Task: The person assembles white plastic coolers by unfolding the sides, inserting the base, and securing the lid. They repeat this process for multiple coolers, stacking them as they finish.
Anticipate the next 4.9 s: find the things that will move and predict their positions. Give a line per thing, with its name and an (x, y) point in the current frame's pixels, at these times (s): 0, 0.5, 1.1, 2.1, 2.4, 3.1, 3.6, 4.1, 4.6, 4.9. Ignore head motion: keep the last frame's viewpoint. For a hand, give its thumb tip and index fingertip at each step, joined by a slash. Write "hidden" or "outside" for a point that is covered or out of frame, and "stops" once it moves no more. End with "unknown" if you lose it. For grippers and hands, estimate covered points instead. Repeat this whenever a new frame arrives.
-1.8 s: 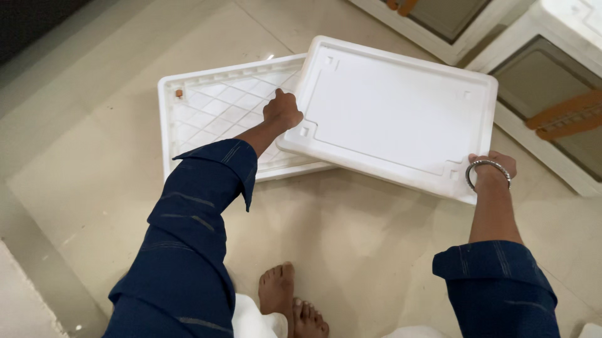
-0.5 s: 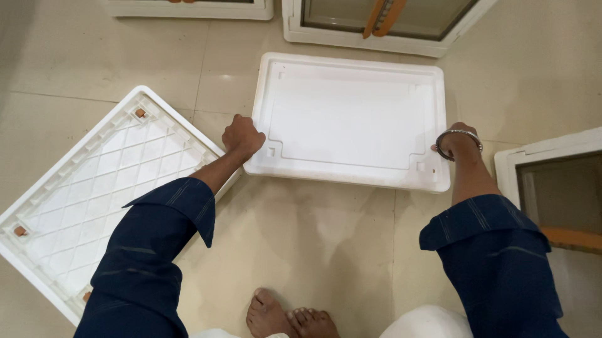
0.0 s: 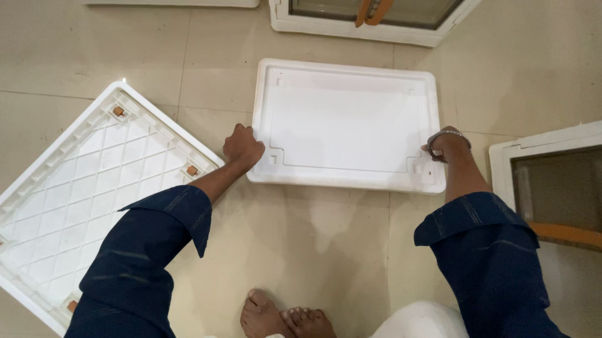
white plastic lid: (346, 125) (338, 123) (323, 116) stops
folded white cooler body with orange wheels: (99, 202) (99, 202) (99, 202) (99, 202) (99, 202) (100, 206) (111, 200) (106, 199) (119, 201) (117, 201)
white rectangular rim frame: (99, 202) (99, 202) (99, 202) (99, 202) (99, 202) (100, 206) (111, 200) (106, 199) (119, 201) (117, 201)
left hand: (257, 143)/(250, 137) (257, 146)/(246, 138) (162, 81)/(175, 66) outside outside outside (35, 295)/outside (38, 296)/(55, 306) (18, 306)/(58, 291) (2, 323)/(55, 304)
right hand: (419, 146)/(440, 146) (409, 140)/(428, 147) (404, 51)/(375, 53) (124, 69)/(122, 77) (96, 85)/(97, 92) (105, 123)/(124, 126) (148, 148)/(146, 120) (153, 157)/(184, 146) (150, 140)/(193, 140) (150, 110)/(192, 141)

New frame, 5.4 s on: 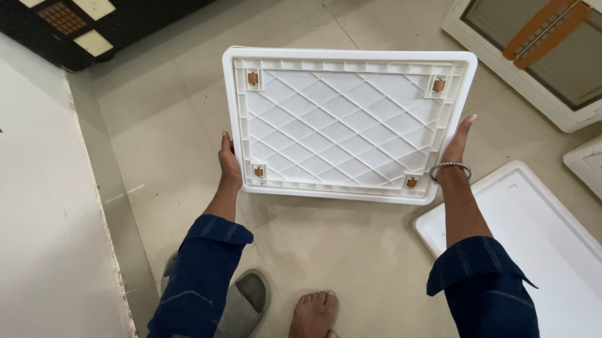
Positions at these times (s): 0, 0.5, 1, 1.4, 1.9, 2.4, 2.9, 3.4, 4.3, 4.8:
folded white cooler body with orange wheels: (340, 127) (348, 126) (348, 139) (346, 137) (350, 135) (348, 131) (345, 126) (343, 128) (340, 136) (336, 131)
white rectangular rim frame: (340, 127) (348, 138) (348, 151) (346, 150) (350, 148) (348, 144) (345, 136) (343, 139) (345, 159) (351, 170)
left hand: (224, 134)/(244, 136) (218, 132)/(228, 122) (218, 133)/(233, 124) (232, 131)/(249, 134) (234, 129)/(261, 140) (239, 126)/(261, 136) (206, 87)/(227, 85) (236, 58)/(239, 63) (363, 108)/(345, 74) (363, 94)/(347, 60)
right hand: (475, 118)/(450, 120) (481, 123)/(471, 111) (475, 132)/(461, 125) (456, 133)/(445, 136) (425, 143)/(434, 140) (471, 113)/(440, 124) (539, 79)/(500, 75) (421, 108)/(429, 91) (363, 140)/(375, 122) (380, 132)/(364, 125)

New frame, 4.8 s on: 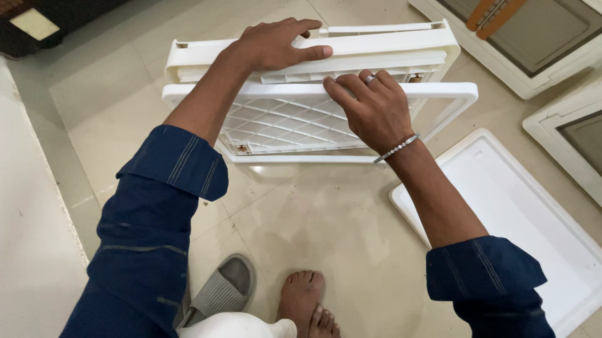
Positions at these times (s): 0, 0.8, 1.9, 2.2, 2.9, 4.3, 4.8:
folded white cooler body with orange wheels: (306, 94) (305, 93) (311, 92) (311, 88) (328, 108) (309, 109) (313, 109)
white rectangular rim frame: (320, 125) (427, 137) (482, 227) (486, 236) (483, 240) (493, 219) (493, 219)
left hand: (330, 56)/(315, 26) (325, 47)/(308, 24) (328, 40)/(316, 21) (325, 39)/(314, 20) (415, 101)/(411, 40) (343, 65)/(326, 35) (275, 123)/(264, 66)
right hand: (347, 90)/(330, 82) (432, 100)/(474, 95) (554, 189)/(587, 211) (555, 195)/(582, 219) (550, 197)/(567, 201) (413, 72)/(438, 43) (377, 119)/(382, 55)

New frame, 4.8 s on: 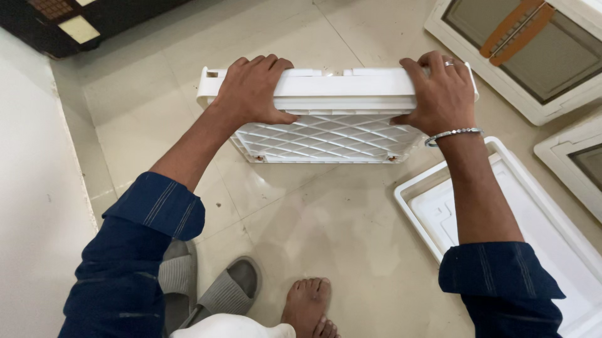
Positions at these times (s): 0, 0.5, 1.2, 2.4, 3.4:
folded white cooler body with orange wheels: (331, 113) (332, 90) (312, 113) (311, 121) (301, 116)
left hand: (294, 125)/(287, 69) (291, 111)/(282, 55) (275, 161)/(285, 127) (276, 171)/(302, 160) (293, 140)/(287, 124)
right hand: (393, 126)/(402, 64) (396, 104)/(407, 67) (374, 149)/(366, 126) (357, 181)/(362, 153) (349, 126)/(368, 106)

